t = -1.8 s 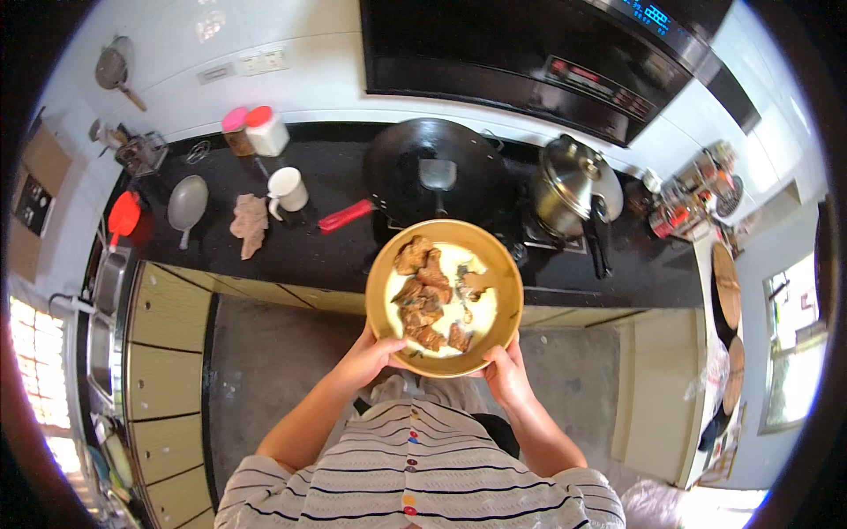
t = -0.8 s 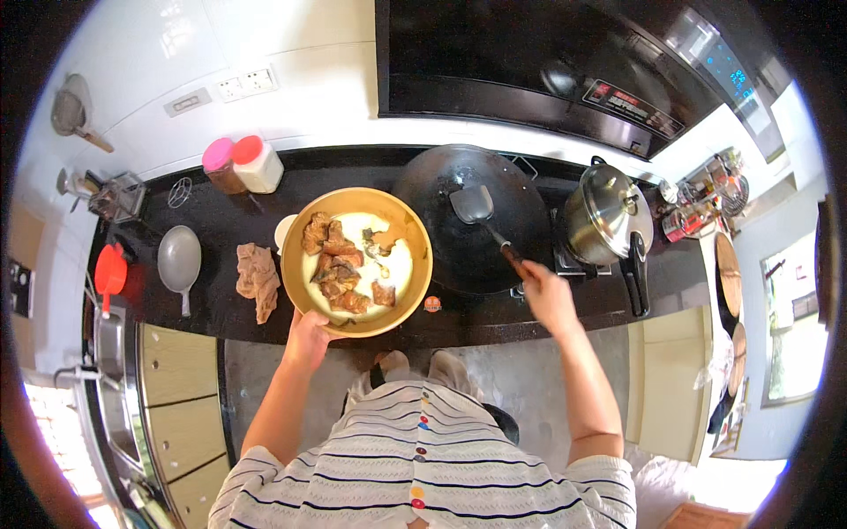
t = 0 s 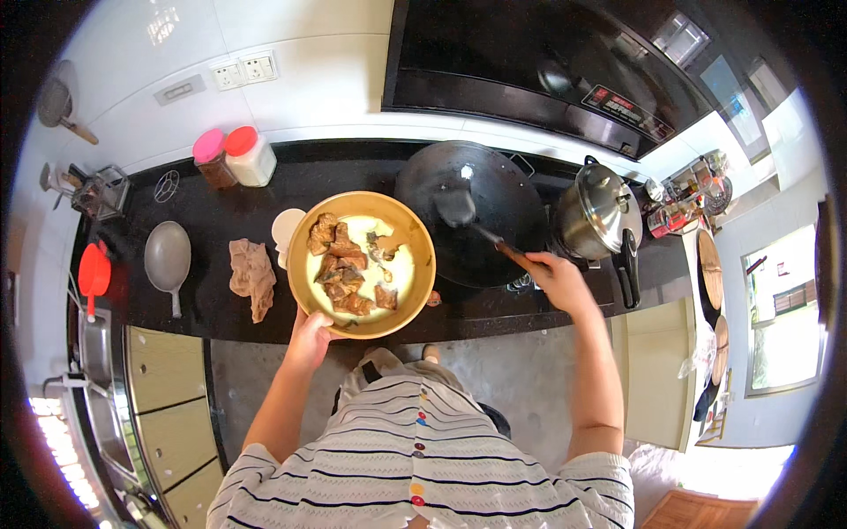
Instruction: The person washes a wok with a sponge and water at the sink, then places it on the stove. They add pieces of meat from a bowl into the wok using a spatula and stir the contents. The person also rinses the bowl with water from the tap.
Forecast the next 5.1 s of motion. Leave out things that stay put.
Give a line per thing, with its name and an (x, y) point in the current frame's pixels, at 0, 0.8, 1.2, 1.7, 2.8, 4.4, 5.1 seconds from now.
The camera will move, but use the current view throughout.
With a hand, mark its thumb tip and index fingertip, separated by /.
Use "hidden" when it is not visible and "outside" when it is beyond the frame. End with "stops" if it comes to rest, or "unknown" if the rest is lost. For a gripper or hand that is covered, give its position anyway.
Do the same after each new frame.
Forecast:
tan ceramic bowl: (361, 264) (325, 256) (357, 277) (363, 271) (357, 253) stops
metal spatula with wooden handle: (490, 238) (490, 239) (524, 262) (505, 238) (505, 234) (96, 325) (495, 253)
clump of meat pieces in congealed fat: (353, 266) (319, 260) (350, 277) (357, 272) (354, 251) stops
left hand: (325, 318)/(316, 281) (312, 298)/(295, 273) (334, 310)/(319, 284) (339, 301)/(328, 280) (390, 293)/(386, 277) (246, 420)/(235, 416) (369, 308)/(363, 287)
right hand: (539, 271)/(536, 258) (519, 275)/(520, 247) (568, 276)/(567, 267) (552, 251)/(551, 246) (542, 254)/(542, 247) (133, 340)/(113, 332) (540, 306)/(542, 278)

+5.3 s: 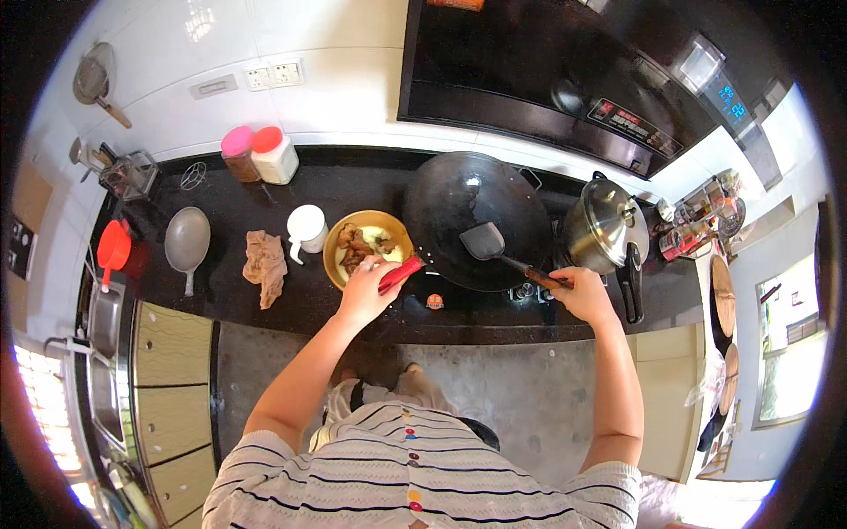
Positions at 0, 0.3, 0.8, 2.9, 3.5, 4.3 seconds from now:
metal spatula with wooden handle: (517, 264) (518, 262) (513, 245) (505, 234) (478, 252) (478, 252)
round stove knob: (520, 292) (520, 292) (520, 292) (520, 292) (520, 292) (500, 286)
left hand: (397, 288)/(396, 264) (395, 290)/(400, 268) (398, 290)/(404, 269) (389, 287)/(393, 266) (388, 286)/(390, 266) (375, 284)/(383, 264)
right hand: (553, 289)/(554, 275) (550, 274)/(551, 267) (536, 267)/(538, 257) (533, 290)/(527, 268) (503, 311)/(516, 295) (500, 294)/(507, 280)

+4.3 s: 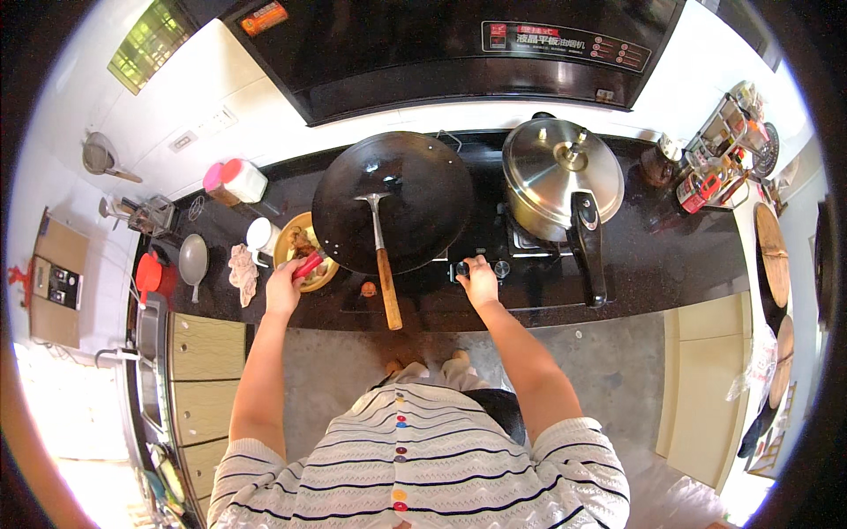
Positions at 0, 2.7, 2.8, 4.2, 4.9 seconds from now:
metal spatula with wooden handle: (379, 238) (411, 217) (414, 220) (403, 214) (396, 198)
left hand: (300, 278)/(304, 260) (320, 280)/(320, 257) (320, 280)/(320, 257) (318, 278)/(317, 259) (308, 266)/(318, 260)
right hand: (459, 278)/(466, 262) (427, 208)/(433, 205) (432, 204)/(439, 203) (428, 174)/(432, 182) (407, 210)/(418, 201)

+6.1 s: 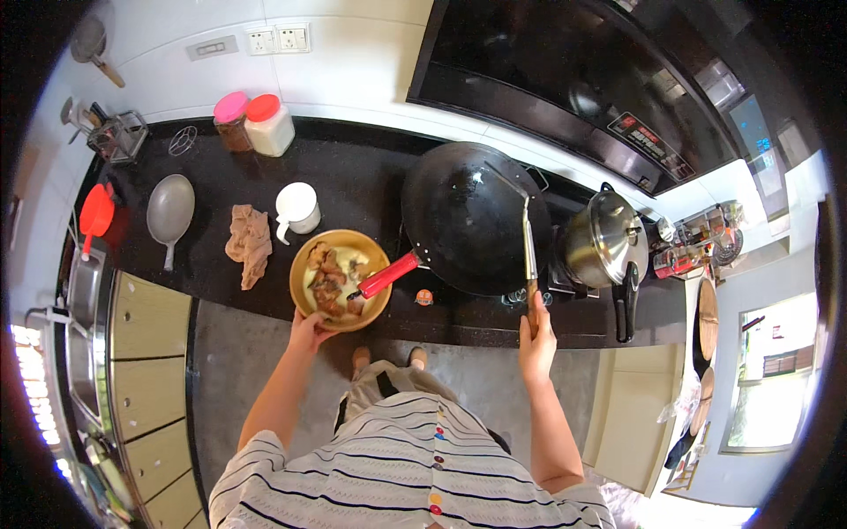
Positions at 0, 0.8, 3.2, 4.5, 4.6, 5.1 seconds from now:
tan ceramic bowl: (340, 279) (355, 247) (469, 238) (472, 229) (468, 224) (462, 214)
metal spatula with wooden handle: (528, 245) (504, 262) (529, 271) (548, 261) (553, 253) (558, 231)
clump of meat pieces in congealed fat: (335, 280) (345, 250) (455, 234) (498, 217) (499, 209) (502, 180)
left hand: (320, 317)/(310, 299) (343, 312)/(314, 277) (431, 257)/(419, 207) (434, 240)/(424, 204) (431, 236)/(420, 202) (431, 230)/(415, 194)
right hand: (525, 314)/(541, 287) (532, 348)/(539, 315) (549, 319)/(560, 324) (575, 291)/(580, 315) (579, 284)/(582, 308) (590, 265)/(588, 291)

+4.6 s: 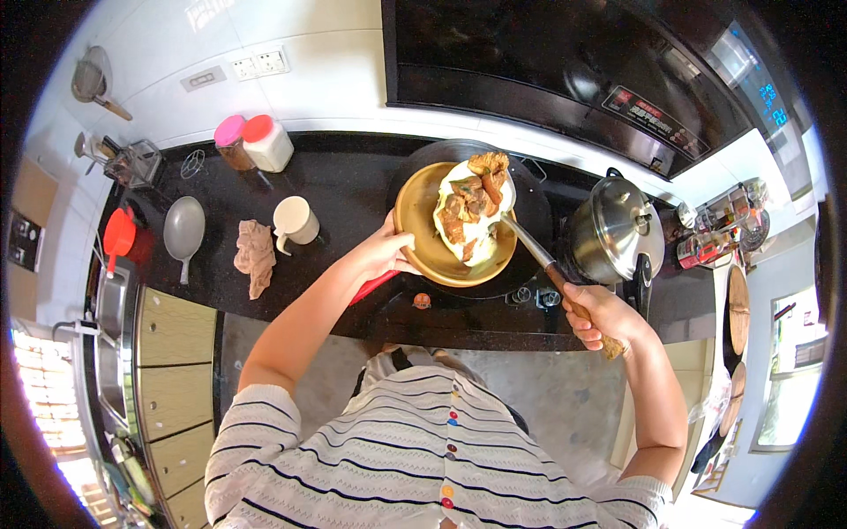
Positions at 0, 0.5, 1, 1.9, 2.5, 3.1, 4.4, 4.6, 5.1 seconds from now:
tan ceramic bowl: (455, 225) (447, 215) (380, 185) (374, 207) (400, 210) (405, 206) (416, 222) (396, 220) (380, 218)
metal spatula with wooden handle: (537, 251) (537, 226) (564, 220) (528, 240) (539, 244) (474, 250) (487, 251) (525, 246) (524, 273)
clump of meat pieces in congealed fat: (471, 208) (468, 177) (501, 168) (479, 215) (477, 224) stops
left hand: (415, 240)/(407, 205) (414, 233)/(401, 198) (358, 208)/(333, 180) (345, 241)/(326, 209) (382, 246)/(353, 208) (408, 256)/(357, 215) (387, 256)/(360, 216) (374, 255)/(347, 218) (358, 254)/(333, 218)
right hand: (568, 284)/(574, 311) (575, 262)/(576, 292) (596, 258)/(594, 287) (532, 285)/(546, 291) (560, 309)/(551, 301) (494, 319)/(498, 292) (512, 326)/(512, 294) (532, 325)/(541, 294) (534, 345)/(543, 316)

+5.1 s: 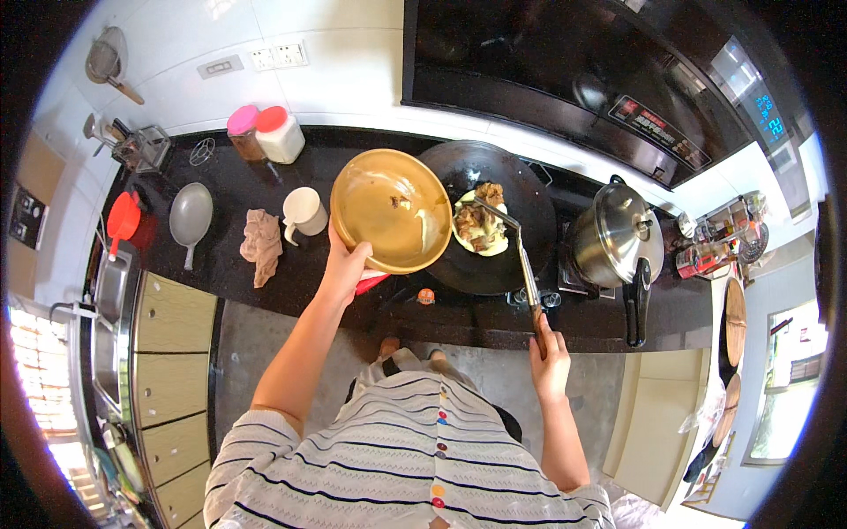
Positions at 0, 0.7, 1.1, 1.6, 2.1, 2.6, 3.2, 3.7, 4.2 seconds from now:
tan ceramic bowl: (390, 212) (420, 212) (417, 210) (414, 205) (421, 210) (411, 208) (399, 207) (385, 229) (278, 282)
metal spatula with wooden handle: (527, 271) (512, 235) (510, 267) (508, 254) (500, 266) (488, 282) (554, 247) (529, 255) (501, 274)
left hand: (367, 245)/(344, 210) (384, 245)/(370, 193) (388, 242)/(370, 193) (387, 244)/(365, 195) (386, 251)/(367, 201) unknown
right hand: (535, 342)/(545, 313) (550, 303)/(549, 270) (561, 329)/(557, 293) (556, 322)/(552, 283) (557, 327)/(549, 299) (544, 346)/(538, 320) (584, 324)/(583, 291) (536, 316)/(544, 287) (486, 333)/(507, 292)

